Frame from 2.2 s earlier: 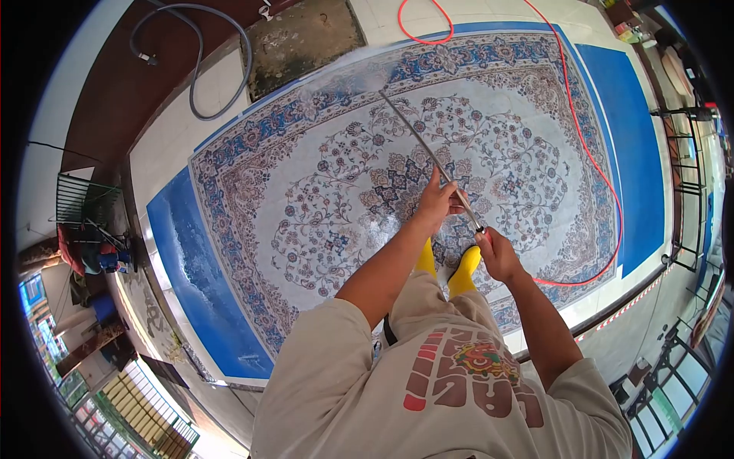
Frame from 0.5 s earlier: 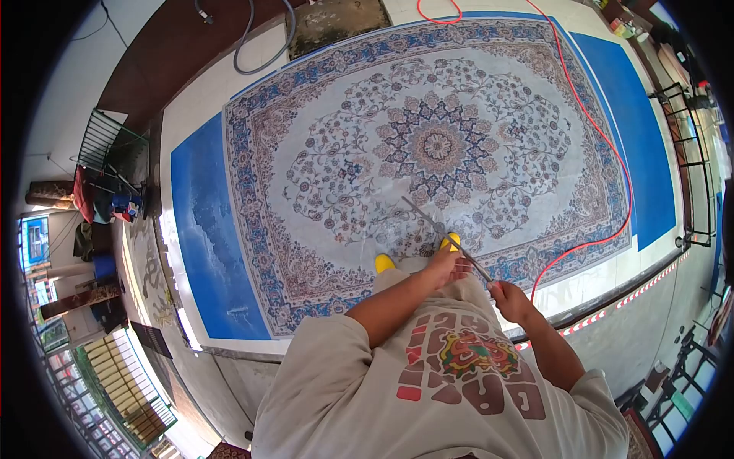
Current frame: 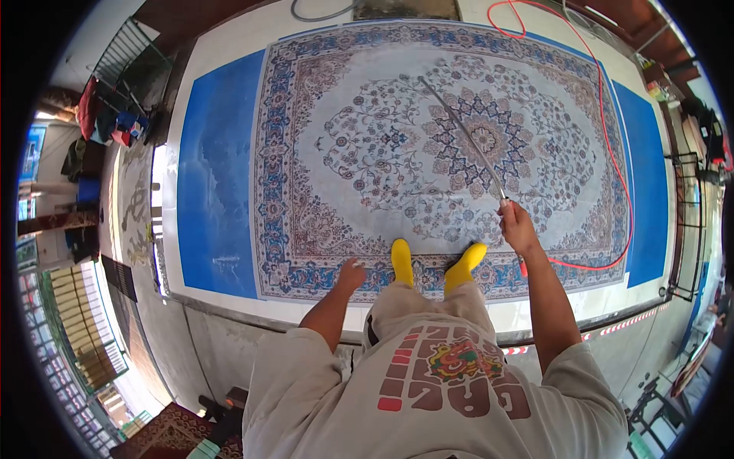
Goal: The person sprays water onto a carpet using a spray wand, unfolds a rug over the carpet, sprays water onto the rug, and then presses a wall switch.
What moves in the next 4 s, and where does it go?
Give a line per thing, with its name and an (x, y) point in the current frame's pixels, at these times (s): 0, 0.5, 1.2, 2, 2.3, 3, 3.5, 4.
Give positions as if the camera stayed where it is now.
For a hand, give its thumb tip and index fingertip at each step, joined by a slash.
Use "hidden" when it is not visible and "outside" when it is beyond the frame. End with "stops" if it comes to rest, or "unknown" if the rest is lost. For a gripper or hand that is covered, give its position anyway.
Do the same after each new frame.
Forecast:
metal spray wand: (469, 140) (460, 261) (399, 349) (319, 316) (354, 291) (377, 274) (507, 323) (488, 380)
patterned carpet with dark gray backing: (459, 149) (459, 149) (459, 149) (459, 149) (374, 224) (393, 185) (478, 186) (518, 227)
left hand: (361, 267)/(359, 259) (361, 340)/(364, 342) (328, 369)/(327, 366) (274, 312)/(273, 311) (267, 293)/(257, 293) (265, 272)/(264, 268) (455, 314)/(452, 293) (467, 363)/(462, 362)
right hand: (503, 202)/(501, 219) (503, 321)/(503, 330) (441, 384)/(454, 379) (310, 374)/(332, 381) (331, 373)/(350, 377) (383, 383)/(390, 383) (524, 419)/(517, 419) (507, 433)/(508, 436)

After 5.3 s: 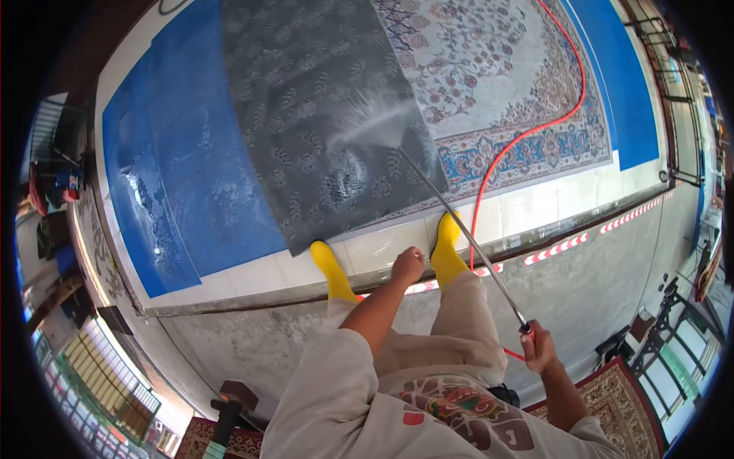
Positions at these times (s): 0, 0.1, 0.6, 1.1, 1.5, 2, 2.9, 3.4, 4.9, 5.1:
metal spray wand: (468, 235) (477, 210) (471, 206) (457, 214) (455, 235) (434, 229) (339, 41) (372, 41) outside outside
patterned carpet with dark gray backing: (407, 98) (407, 98) (423, 139) (429, 130) (388, 49) stops
left hand: (425, 259)/(422, 259) (425, 240)/(421, 240) (446, 188)/(437, 188) (448, 187)/(442, 189) (471, 228)/(467, 233) (354, 277)/(353, 280) (273, 252)/(278, 253) (218, 122)/(225, 119) outside outside
right hand: (524, 336)/(526, 335) (534, 306)/(536, 304) (533, 281)/(532, 283) (536, 300)/(531, 298) (532, 318)/(531, 320) (495, 324)/(500, 322) (420, 150)/(435, 165) (428, 97)/(452, 121) outside outside

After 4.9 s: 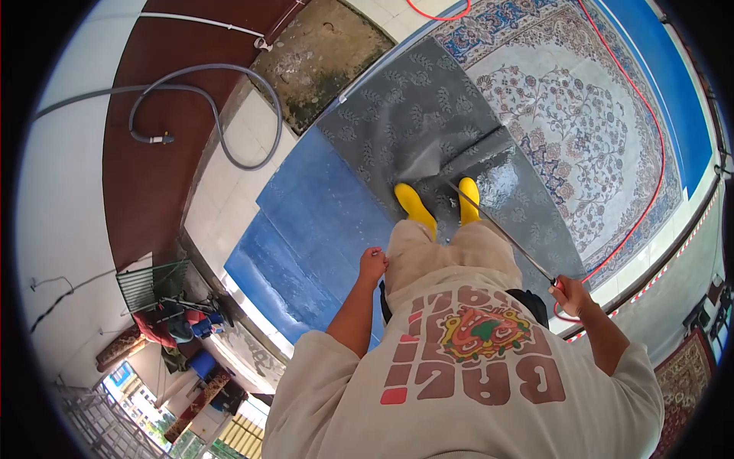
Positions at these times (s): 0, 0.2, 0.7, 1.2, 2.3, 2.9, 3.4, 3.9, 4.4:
metal spray wand: (505, 235) (464, 205) (481, 235) (487, 197) (467, 178) (506, 227) (511, 229) (495, 341) (507, 376)
patterned carpet with dark gray backing: (505, 138) (505, 138) (505, 138) (505, 138) (468, 134) (523, 146) stops
left hand: (383, 252)/(381, 248) (365, 220)/(362, 217) (367, 165)/(364, 161) (400, 163)/(398, 162) (377, 67)/(372, 64) (353, 232)/(355, 232) (460, 250)/(458, 253) (501, 331)/(496, 319) (516, 371)/(502, 359)
right hand: (552, 287)/(559, 287) (523, 272)/(533, 269) (480, 318)/(494, 326) (519, 278)/(528, 287) (467, 225)/(476, 243) (549, 298)/(557, 302) (557, 299)/(566, 303) (522, 382)/(535, 380) (535, 407)/(542, 401)

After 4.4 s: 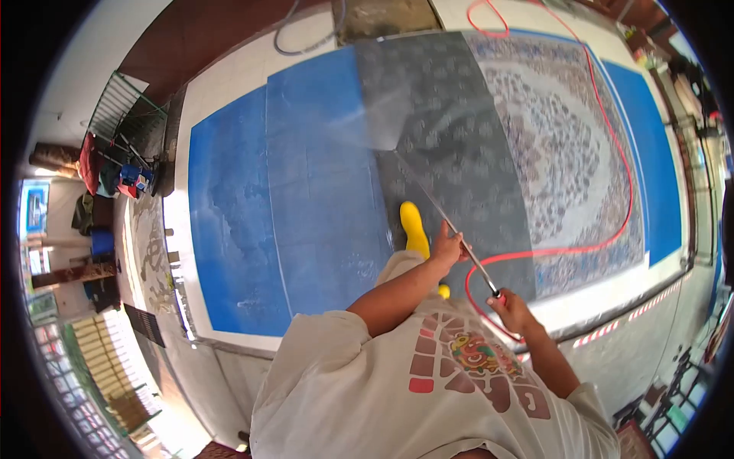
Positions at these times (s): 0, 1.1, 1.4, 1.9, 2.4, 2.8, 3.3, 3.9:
metal spray wand: (450, 225) (345, 288) (336, 322) (380, 375) (382, 286) (385, 219) (419, 330) (460, 378)
left hand: (461, 234)/(442, 222) (294, 336)/(294, 330) (285, 348)/(287, 344) (286, 371)/(292, 367) (288, 325)/(291, 321) (300, 359)/(301, 354) (317, 337)/(319, 334) (426, 373)/(429, 368)
right hand: (490, 300)/(497, 305) (361, 333)/(375, 336) (350, 369)/(364, 372) (389, 418)/(397, 425) (392, 325)/(402, 329) (390, 251)/(400, 259) (431, 372)/(432, 380) (464, 427)/(467, 428)

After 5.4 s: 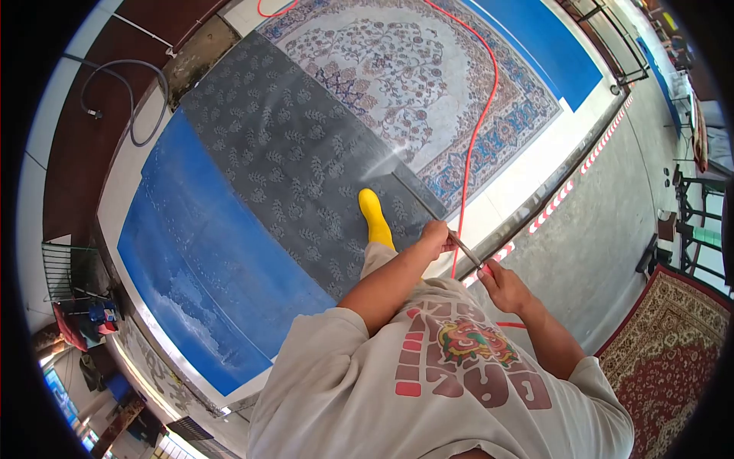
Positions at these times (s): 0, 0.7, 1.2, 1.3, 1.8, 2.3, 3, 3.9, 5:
metal spray wand: (444, 226) (350, 92) (519, 209) (539, 228) (542, 145) (508, 4) (610, 114) (613, 19) (603, 47)
red hose: (494, 80) (494, 80) (494, 80) (494, 80) (494, 80) (491, 40) (510, 92) (489, 50) (524, 1)
left hand: (445, 219)/(454, 230) (363, 97)/(371, 99) (429, 204)/(422, 201) (425, 211)/(418, 209) (492, 192)/(489, 196) (535, 143)/(537, 147) (512, 40)/(514, 40) (541, 25)/(538, 24) (598, 59)/(586, 59)
right hand: (482, 272)/(487, 270) (410, 136)/(420, 134) (559, 263)/(563, 269) (571, 281)/(574, 287) (574, 189)/(574, 199) (543, 34)/(548, 47) (638, 134)/(641, 147) (647, 48)/(649, 54) (628, 73)/(627, 78)

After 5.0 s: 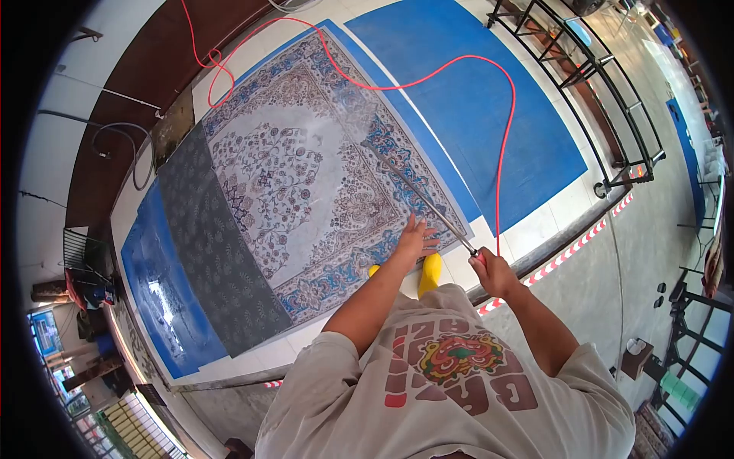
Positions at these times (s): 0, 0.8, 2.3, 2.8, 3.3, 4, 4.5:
metal spray wand: (429, 204) (438, 267) (510, 268) (460, 175) (416, 94) (363, 17) outside
left hand: (424, 224)/(413, 217) (412, 232)/(419, 235) (497, 253)/(502, 256) (444, 166)/(450, 174) (339, 127)/(345, 136) (295, 88)/(293, 97) (272, 94)/(275, 98)
right hand: (472, 262)/(480, 264) (459, 302)/(461, 295) (529, 280)/(530, 283) (473, 177)/(480, 191) (419, 99)/(431, 115) (381, 23)/(391, 32) outside/(349, 5)

